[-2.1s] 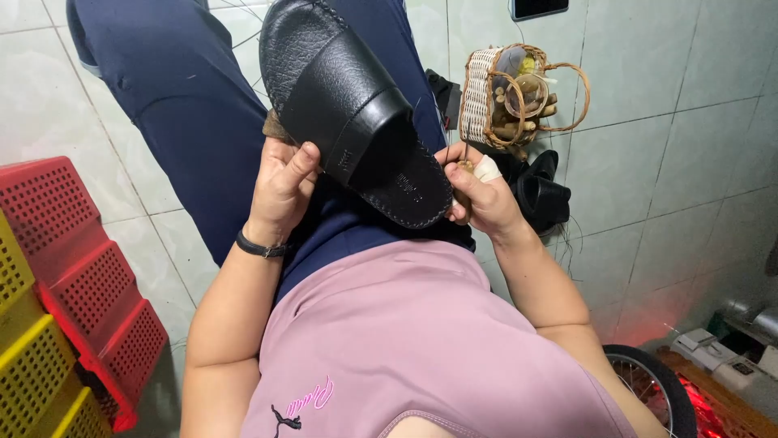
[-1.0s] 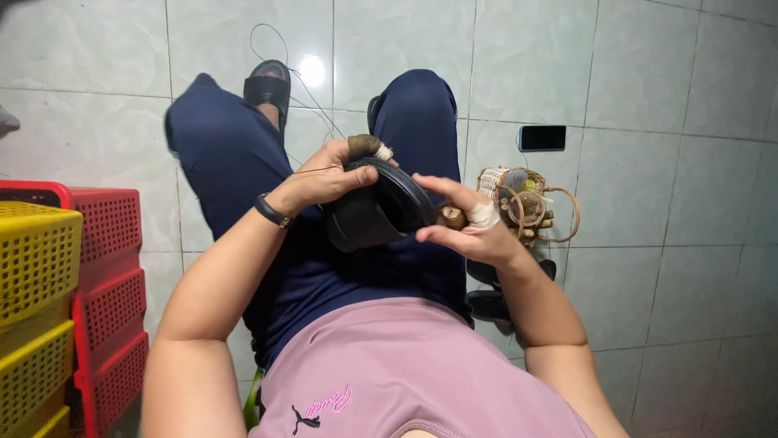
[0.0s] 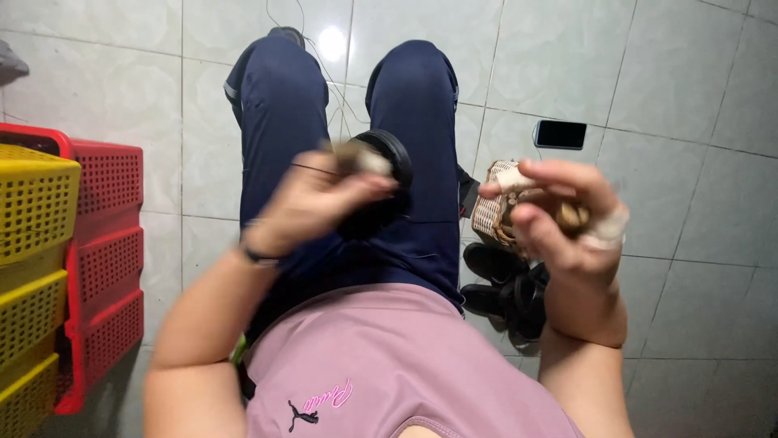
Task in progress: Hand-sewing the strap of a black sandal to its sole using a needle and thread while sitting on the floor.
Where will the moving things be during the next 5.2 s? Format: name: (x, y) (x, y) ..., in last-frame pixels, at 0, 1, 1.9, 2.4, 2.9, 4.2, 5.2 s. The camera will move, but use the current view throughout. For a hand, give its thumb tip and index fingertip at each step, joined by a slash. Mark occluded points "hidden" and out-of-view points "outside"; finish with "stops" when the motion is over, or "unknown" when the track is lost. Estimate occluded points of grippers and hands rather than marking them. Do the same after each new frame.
black slide sandal: (377, 183) (398, 164) (386, 143) (381, 148) stops
wooden-handled sewing awl: (566, 215) (461, 174) (436, 147) (429, 154) (449, 141) (466, 136) (443, 148)
black sewing thread: (314, 168) (286, 173) (290, 164) (340, 117) (397, 150) (415, 129) (387, 142)
left hand: (385, 185)/(389, 175) (409, 178)/(394, 114) (395, 153)/(386, 158) (383, 161)/(393, 157) (395, 161)/(392, 138) (397, 128)/(383, 128) (366, 171)/(363, 155)
right hand: (522, 212)/(526, 165) (455, 163)/(421, 152) (433, 157)/(414, 127) (426, 156)/(410, 135) (447, 142)/(421, 133) (439, 143)/(437, 149) (412, 161)/(415, 162)

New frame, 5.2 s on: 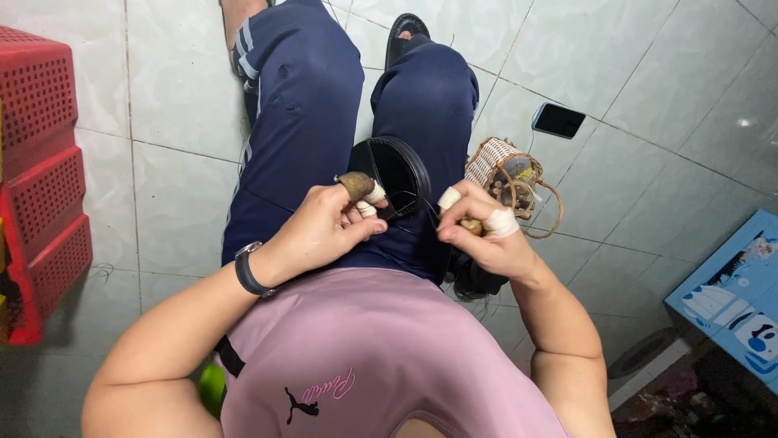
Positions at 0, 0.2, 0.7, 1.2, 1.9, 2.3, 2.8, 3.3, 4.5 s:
black slide sandal: (391, 175) (391, 175) (391, 177) (383, 181) (383, 181) (383, 181) (399, 168) (404, 160) (367, 156)
wooden-handled sewing awl: (469, 226) (467, 241) (507, 250) (486, 224) (456, 187) (507, 188) (477, 192) (471, 187) (461, 192)
black sewing thread: (413, 204) (413, 205) (420, 230) (365, 181) (369, 155) (322, 149) (302, 133) (313, 138) (300, 169)
left hand: (385, 225)/(382, 202) (387, 237)/(386, 220) (398, 215)/(385, 213) (310, 143)/(307, 99) (386, 76)/(392, 106) (283, 160)/(263, 152) (409, 205)/(394, 173) (426, 197)/(410, 163) (399, 216)/(397, 212)
right hand: (435, 233)/(437, 230) (436, 246)/(439, 244) (470, 269)/(484, 265) (750, 143)/(730, 135) (442, 176)/(411, 160) (474, 187)/(475, 185) (471, 192)/(432, 175) (474, 197)/(435, 175) (452, 199)/(437, 175)

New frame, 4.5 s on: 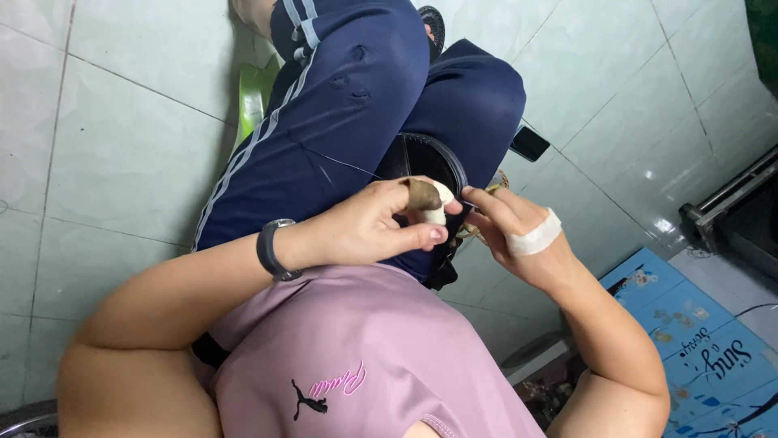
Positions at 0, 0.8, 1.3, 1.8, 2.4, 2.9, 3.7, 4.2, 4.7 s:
black slide sandal: (423, 168) (427, 170) (425, 171) (432, 178) (432, 178) (450, 176) (460, 188) stops
wooden-handled sewing awl: (484, 213) (498, 214) (476, 207) (482, 211) (495, 217) (515, 240) (503, 227) (496, 220) (495, 209)
black sewing thread: (346, 164) (339, 154) (339, 159) (338, 161) (352, 170) (470, 218) (526, 208) (462, 206) (431, 182)
left hand: (448, 236)/(442, 230) (453, 212)/(425, 187) (440, 208)/(419, 186) (432, 197)/(433, 170) (428, 221)/(433, 176) (468, 226)/(452, 193) (374, 157)/(358, 151) (433, 214)/(418, 209) (469, 123)/(465, 141)
right hand: (471, 217)/(466, 193) (501, 217)/(469, 193) (469, 214)/(463, 191) (461, 212)/(461, 190) (472, 217)/(466, 199) (482, 237)/(478, 226) (724, 252)/(707, 242) (475, 214)/(467, 186) (467, 198)/(456, 171)

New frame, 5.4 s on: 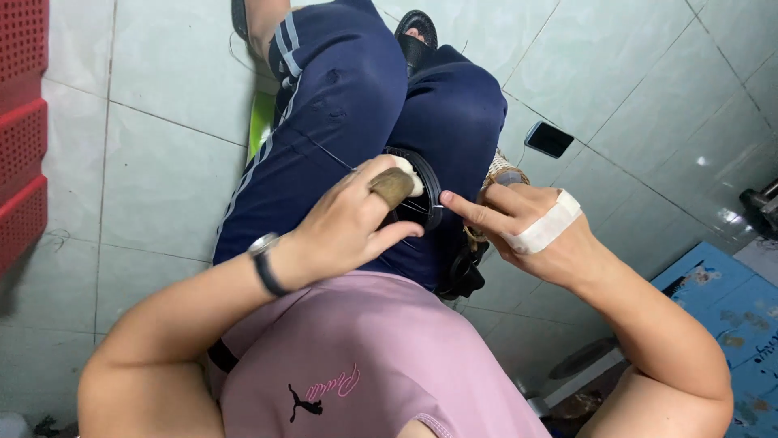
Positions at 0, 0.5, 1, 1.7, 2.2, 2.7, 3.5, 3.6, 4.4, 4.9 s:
wooden-handled sewing awl: (489, 211) (486, 216) (473, 219) (567, 221) (490, 223) (463, 216) (716, 162) (723, 160) (481, 201) (480, 239)
black sewing thread: (328, 153) (326, 158) (319, 161) (320, 171) (417, 214) (410, 221) (384, 194) (386, 195) (407, 188) (413, 234)
left hand: (420, 228)/(412, 189) (439, 226)/(425, 190) (424, 230)/(406, 224) (439, 223)/(441, 206) (414, 241)/(413, 219) (414, 251)/(427, 172) (282, 146)/(304, 92) (325, 158)/(350, 105) (452, 87)/(450, 136) (414, 243)/(431, 227)
right hand: (488, 213)/(448, 197) (501, 217)/(451, 200) (468, 225)/(450, 202) (578, 225)/(515, 192) (444, 234)/(456, 228) (429, 229)/(423, 219) (728, 145)/(721, 134) (728, 145)/(721, 134) (446, 200)/(429, 184) (450, 224)/(451, 188)

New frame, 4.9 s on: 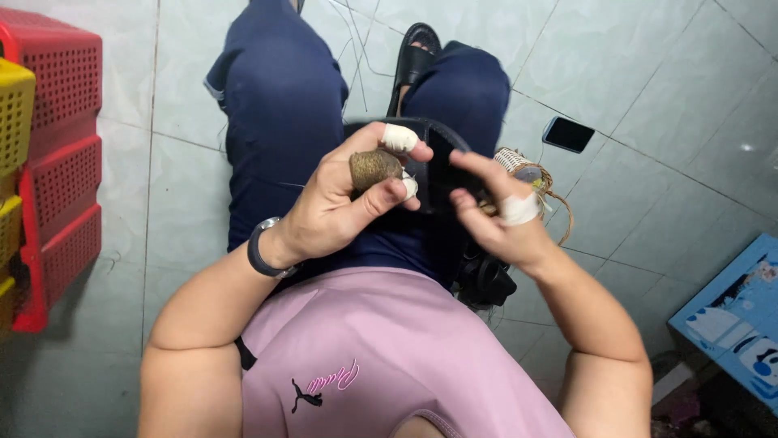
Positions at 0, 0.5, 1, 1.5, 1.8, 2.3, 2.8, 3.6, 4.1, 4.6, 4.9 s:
black slide sandal: (419, 161) (425, 170) (425, 170) (425, 170) (425, 170) (415, 154) (409, 144) (401, 170) (401, 170) (400, 175) (402, 168)
wooden-handled sewing awl: (489, 207) (495, 234) (503, 237) (518, 242) (496, 223) (501, 216) (480, 207) (457, 231) (511, 245) (465, 241) (467, 243)
black sewing thread: (407, 180) (423, 184) (365, 160) (420, 198) (410, 191) (344, 145) (332, 132) (336, 164) (313, 194) (307, 205) (323, 197)
left hand: (407, 183)/(427, 177) (425, 211)/(434, 200) (355, 126)/(347, 133) (371, 136)/(364, 120) (371, 174)/(382, 168) (447, 210)/(419, 195) (449, 203)/(420, 186) (429, 254)/(435, 255) (416, 217)/(407, 215) (413, 241)/(415, 216) (427, 232)/(416, 210)
right hand: (458, 196)/(453, 158) (463, 226)/(460, 217) (486, 242)/(483, 210) (513, 245)/(502, 230) (489, 219)/(462, 203) (492, 221)/(461, 197) (468, 209)/(445, 185) (444, 233)/(435, 208) (501, 251)/(484, 219) (460, 240)/(438, 221) (460, 245)/(441, 223)

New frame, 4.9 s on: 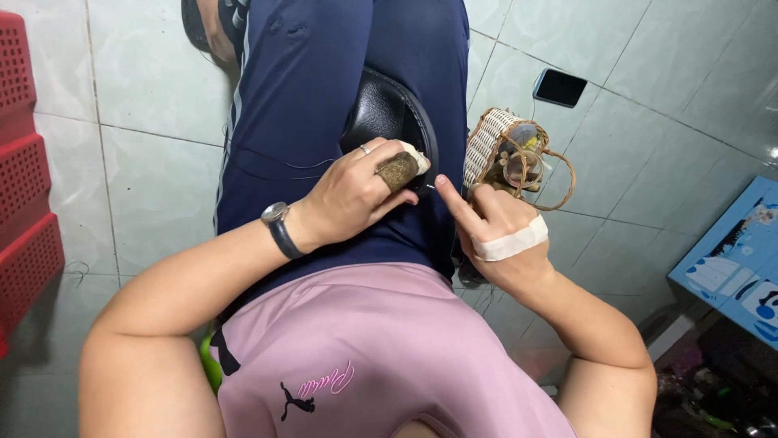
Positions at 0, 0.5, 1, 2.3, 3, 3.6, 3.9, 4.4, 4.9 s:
wooden-handled sewing awl: (474, 204) (476, 199) (454, 191) (480, 218) (478, 218) (476, 218) (467, 212) (486, 202) (484, 194)
black sewing thread: (298, 164) (286, 162) (275, 160) (412, 194) (366, 148) (433, 191) (409, 179) (333, 156) (290, 109)
left hand: (426, 194)/(411, 171) (428, 194)/(402, 175) (428, 187)/(405, 166) (406, 207)/(401, 172) (227, 90)/(227, 63) (426, 189)/(419, 190) (421, 195)/(393, 173) (167, 92)/(93, 55) (429, 189)/(413, 162)
right hand: (466, 208)/(442, 183) (477, 205)/(447, 179) (446, 191)/(429, 166) (447, 220)/(443, 211) (623, 190)/(605, 196) (451, 205)/(438, 200) (447, 197)/(433, 193) (466, 206)/(449, 182) (478, 198)/(443, 174)

